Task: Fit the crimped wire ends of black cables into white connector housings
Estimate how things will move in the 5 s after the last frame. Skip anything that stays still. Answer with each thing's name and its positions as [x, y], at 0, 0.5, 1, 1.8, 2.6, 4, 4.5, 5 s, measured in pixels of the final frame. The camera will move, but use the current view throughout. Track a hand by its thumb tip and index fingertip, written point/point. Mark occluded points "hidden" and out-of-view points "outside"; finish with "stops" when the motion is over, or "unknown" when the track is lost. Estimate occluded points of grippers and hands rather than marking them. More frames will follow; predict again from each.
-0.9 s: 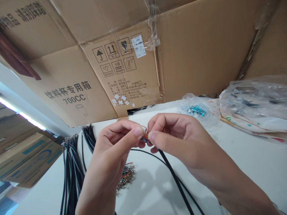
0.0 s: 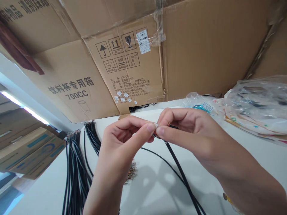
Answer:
black cable with colored crimped wires: [179, 167] [175, 169] [173, 167] [170, 168] [164, 163] [159, 165] stops
white connector housing: [155, 125] [154, 125] [153, 123] [152, 123] [152, 123] [150, 121] stops
left hand: [155, 122]/[155, 129] [155, 124]/[154, 132] [153, 121]/[153, 127] [149, 114]/[156, 123] [150, 125]/[151, 127] [147, 122]/[147, 125] [149, 124]/[148, 128] [149, 122]/[148, 124]
right hand: [150, 134]/[165, 139] [147, 138]/[160, 140] [146, 138]/[157, 137] [147, 131]/[157, 133] [149, 127]/[155, 131] [144, 127]/[146, 129] [143, 130]/[148, 129] [143, 127]/[148, 131]

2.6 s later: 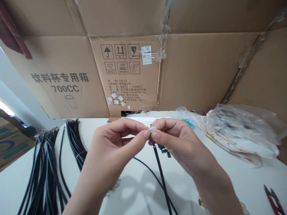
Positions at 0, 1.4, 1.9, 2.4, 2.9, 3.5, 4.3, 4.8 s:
black cable with colored crimped wires: [160, 168] [155, 170] [154, 171] [155, 171] [156, 173] [153, 173] [141, 186] [107, 158]
white connector housing: [152, 130] [150, 128] [150, 128] [150, 128] [152, 130] [149, 128] [134, 128] [109, 121]
left hand: [148, 131]/[150, 133] [145, 129]/[147, 131] [147, 131]/[148, 134] [148, 128]/[149, 130] [148, 130]/[149, 135] [145, 129]/[146, 133] [139, 128]/[139, 131] [112, 122]/[110, 123]
right hand: [149, 133]/[154, 137] [144, 133]/[146, 135] [143, 135]/[147, 135] [144, 133]/[147, 137] [147, 133]/[149, 138] [146, 134]/[147, 138] [137, 136]/[137, 139] [104, 129]/[107, 129]

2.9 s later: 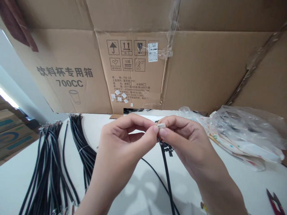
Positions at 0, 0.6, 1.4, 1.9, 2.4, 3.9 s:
black cable with colored crimped wires: [166, 168] [164, 168] [151, 180] [116, 151] [94, 138] [94, 134]
white connector housing: [161, 126] [159, 124] [143, 123] [118, 114] [95, 110] [95, 106]
black cable with white connector and label: [155, 171] [155, 171] [155, 171] [155, 171] [155, 171] [119, 139]
left hand: [157, 126]/[159, 130] [154, 125]/[156, 128] [149, 124]/[149, 126] [121, 116]/[120, 117] [95, 111]/[98, 110] [95, 108]/[89, 112]
right hand: [157, 129]/[158, 134] [157, 130]/[157, 133] [146, 131]/[147, 134] [112, 122]/[116, 123] [106, 123]/[108, 134] [112, 116]/[115, 127]

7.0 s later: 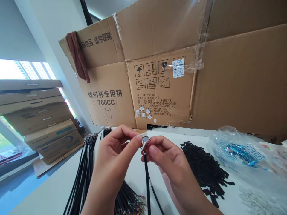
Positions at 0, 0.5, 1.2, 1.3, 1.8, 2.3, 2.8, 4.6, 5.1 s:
black cable with colored crimped wires: [148, 182] [160, 186] [164, 186] [164, 187] [169, 188] [171, 190] stops
white connector housing: [144, 135] [153, 136] [154, 135] [155, 134] [160, 136] [163, 138] stops
left hand: [145, 136]/[139, 141] [153, 136]/[149, 143] [154, 134]/[151, 140] [154, 134]/[152, 140] [159, 135]/[158, 146] [161, 137]/[162, 150] [162, 136]/[159, 157] [163, 138]/[160, 154] unknown
right hand: [149, 147]/[146, 148] [155, 144]/[153, 148] [161, 137]/[157, 143] [160, 137]/[158, 142] [163, 140]/[160, 147] [162, 146]/[167, 155] [160, 144]/[167, 154] [160, 148]/[170, 151] [162, 147]/[171, 152]

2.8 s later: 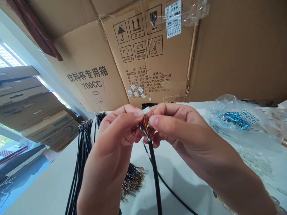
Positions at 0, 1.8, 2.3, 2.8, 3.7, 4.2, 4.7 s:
black cable with colored crimped wires: [156, 176] [156, 177] [156, 177] [157, 175] [150, 178] [149, 182] [149, 178]
right hand: [138, 118]/[151, 130] [142, 125]/[155, 126] [145, 122]/[156, 127] [155, 119]/[155, 129] [149, 118]/[149, 132] [145, 122]/[149, 137] [146, 126]/[151, 143]

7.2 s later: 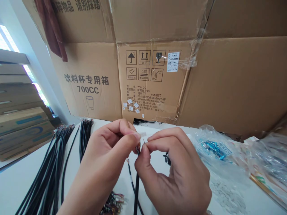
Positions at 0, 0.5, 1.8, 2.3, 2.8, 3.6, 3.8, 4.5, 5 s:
black cable with colored crimped wires: [137, 188] [139, 190] [141, 191] [142, 191] [142, 191] [143, 204] [143, 204] [144, 193] [146, 188]
left hand: [139, 136]/[131, 148] [141, 136]/[135, 147] [145, 135]/[138, 149] [146, 136]/[140, 146] [147, 139]/[139, 150] [141, 141]/[131, 151] [142, 141]/[131, 152] [141, 139]/[130, 148] [143, 137]/[134, 149]
right hand: [151, 142]/[147, 157] [148, 139]/[149, 157] [146, 138]/[148, 156] [148, 139]/[150, 156] [147, 137]/[147, 154] [150, 144]/[144, 143] [152, 146]/[143, 144] [150, 141]/[145, 149] [144, 144]/[144, 151]

